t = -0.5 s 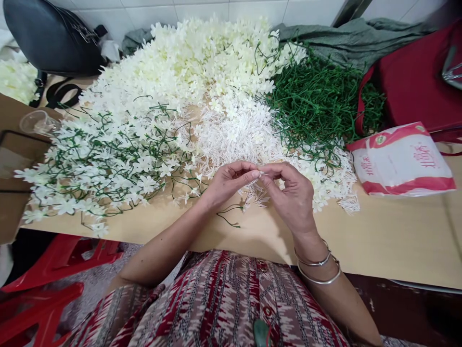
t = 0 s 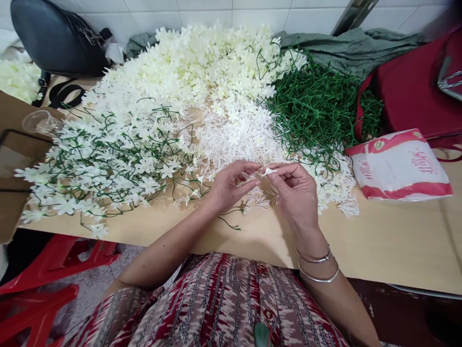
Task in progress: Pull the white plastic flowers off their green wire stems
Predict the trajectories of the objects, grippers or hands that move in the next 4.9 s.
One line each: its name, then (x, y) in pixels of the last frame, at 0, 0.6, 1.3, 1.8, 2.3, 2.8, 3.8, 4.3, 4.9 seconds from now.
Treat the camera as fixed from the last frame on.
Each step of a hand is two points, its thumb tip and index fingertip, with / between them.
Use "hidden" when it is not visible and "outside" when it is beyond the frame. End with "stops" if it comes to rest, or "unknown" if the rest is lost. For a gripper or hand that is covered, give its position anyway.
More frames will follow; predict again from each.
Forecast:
small white plastic flower: (268, 172) (260, 178) (276, 171) (276, 174) (273, 181) (266, 186) (261, 188) (259, 183) (257, 184)
green wire stem: (227, 221) (227, 221) (227, 221) (239, 218) (257, 192) (254, 193) (252, 197) stops
left hand: (263, 182)/(262, 171) (263, 179)/(261, 180) (253, 224)/(253, 215) (243, 218)/(244, 219) (260, 183)/(258, 184) (257, 184)/(255, 185) (259, 186)/(255, 190) (257, 185)/(253, 189) (255, 185)/(252, 189)
right hand: (267, 175)/(272, 176) (259, 180)/(260, 179) (272, 173)/(275, 172) (273, 174)/(277, 173) (270, 180)/(272, 179) (263, 186)/(265, 185) (259, 189)/(262, 186) (255, 184)/(260, 184) (255, 184)/(259, 186)

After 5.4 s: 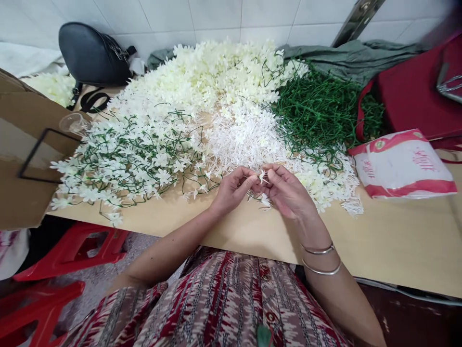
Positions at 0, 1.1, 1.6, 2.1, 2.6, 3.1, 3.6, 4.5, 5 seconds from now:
pile of white plastic stamens: (244, 143) (244, 143) (244, 143) (247, 143) (249, 145) (260, 146) (262, 146) (257, 161) (261, 169)
left hand: (260, 179)/(256, 181) (234, 199)/(242, 186) (246, 194)/(252, 183) (248, 194)/(253, 177) (209, 165)/(218, 143) (239, 176)/(251, 157) (249, 174)/(252, 156) (249, 169)/(251, 148) (240, 158)/(241, 149)
right hand: (267, 172)/(267, 170) (283, 167)/(286, 169) (263, 179)/(266, 178) (257, 178)/(261, 157) (258, 178)/(264, 157) (261, 174)/(265, 154) (270, 174)/(266, 168) (253, 167)/(247, 168) (275, 149)/(275, 148)

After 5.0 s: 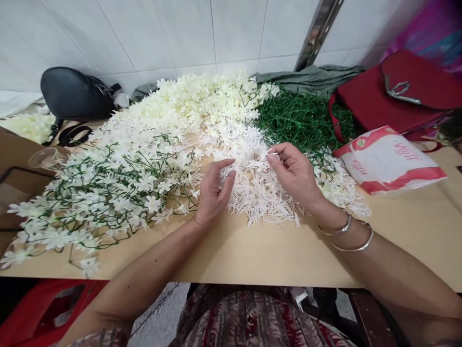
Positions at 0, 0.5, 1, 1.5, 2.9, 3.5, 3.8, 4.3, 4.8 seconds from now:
pile of white plastic stamens: (256, 181) (256, 186) (252, 176) (241, 172) (242, 192) stops
small heap of white flowers: (338, 185) (338, 185) (338, 185) (310, 185) (248, 173) stops
small white plastic flower: hidden hidden hidden hidden hidden hidden hidden (243, 174) (235, 166)
left hand: (233, 172)/(233, 162) (239, 176)/(240, 167) (281, 234)/(279, 219) (271, 213)/(272, 205) (242, 173)/(240, 166) (245, 173)/(244, 170) (246, 175)/(244, 169) (246, 178)/(242, 170) (233, 169)/(230, 171)
right hand: (267, 158)/(267, 157) (263, 163)/(259, 165) (266, 162)/(257, 162) (302, 201)/(310, 171) (257, 164)/(253, 161) (278, 179)/(278, 178) (284, 179)/(285, 185) (288, 183)/(287, 190) (258, 161)/(268, 159)

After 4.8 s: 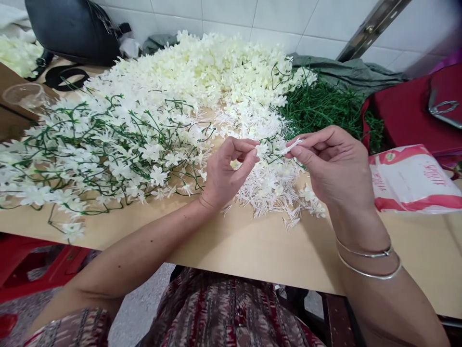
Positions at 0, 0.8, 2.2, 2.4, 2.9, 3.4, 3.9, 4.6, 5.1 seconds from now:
small white plastic flower: (258, 150) (252, 153) (257, 154) (256, 153) (262, 157) (264, 161) (267, 162) (290, 144) (393, 111)
left hand: (255, 153)/(251, 155) (259, 152)/(247, 155) (262, 158)/(257, 157) (259, 155)/(254, 156) (262, 159)/(261, 158) (262, 162)/(264, 162) (263, 166)/(265, 162) (259, 148)/(262, 146) (290, 155)/(291, 145)
right hand: (288, 149)/(302, 149) (273, 156)/(285, 156) (272, 155)/(272, 158) (282, 147)/(287, 150) (261, 162)/(264, 150) (266, 163)/(266, 163) (269, 161)/(269, 170) (291, 147)/(291, 147) (391, 108)/(397, 118)

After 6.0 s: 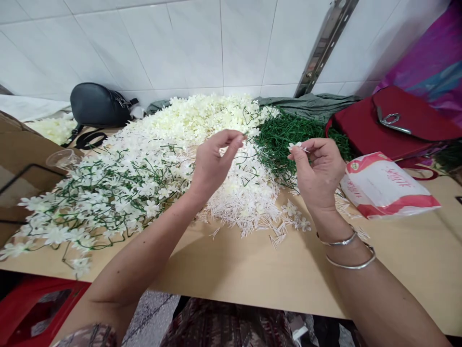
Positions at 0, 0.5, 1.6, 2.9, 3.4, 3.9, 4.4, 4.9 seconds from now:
small white plastic flower: (296, 147) (247, 183) (240, 193) (237, 197) (236, 193) (236, 199) (240, 216) (245, 235)
green wire stem: (244, 149) (226, 193) (235, 198) (233, 203) (231, 197) (232, 202) (213, 212) hidden
left hand: (243, 141)/(248, 143) (224, 184)/(227, 188) (232, 197)/(235, 206) (235, 199)/(237, 208) (230, 194)/(233, 201) (233, 197)/(235, 203) (214, 185)/(221, 195) (246, 220)/(244, 215)
right hand: (293, 149)/(299, 150) (242, 186)/(245, 184) (231, 196)/(235, 193) (229, 201)/(239, 201) (239, 187)/(241, 184) (228, 202)/(237, 198) (239, 208)/(243, 210) (251, 176)/(258, 175)

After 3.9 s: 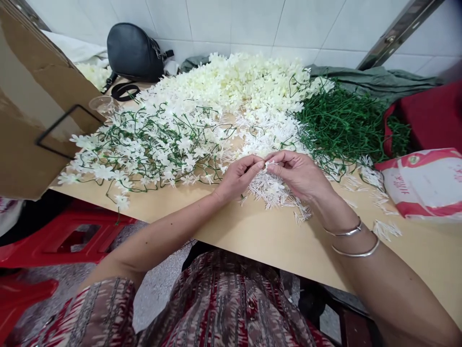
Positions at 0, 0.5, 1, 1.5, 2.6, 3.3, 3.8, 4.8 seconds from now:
small white plastic flower: (267, 167) (269, 183) (271, 201) stops
green wire stem: (261, 170) (245, 173) hidden hidden (255, 185) (255, 185) (255, 185) (259, 180)
small white plastic flower: hidden hidden hidden (281, 177) (270, 156) (270, 159) (272, 159) (284, 151)
left hand: (267, 163)/(264, 171) (257, 143)/(257, 157) (276, 187)/(272, 184) (281, 182)/(279, 176) (270, 156)/(270, 155) (273, 160)/(266, 162) (274, 161)/(273, 161) (246, 174)/(248, 173)
right hand: (263, 166)/(270, 165) (266, 177)/(271, 179) (291, 143)/(299, 144) (287, 148)/(287, 142) (265, 159)/(275, 155) (266, 162)/(276, 160) (269, 159)/(272, 155) (283, 147)/(289, 150)

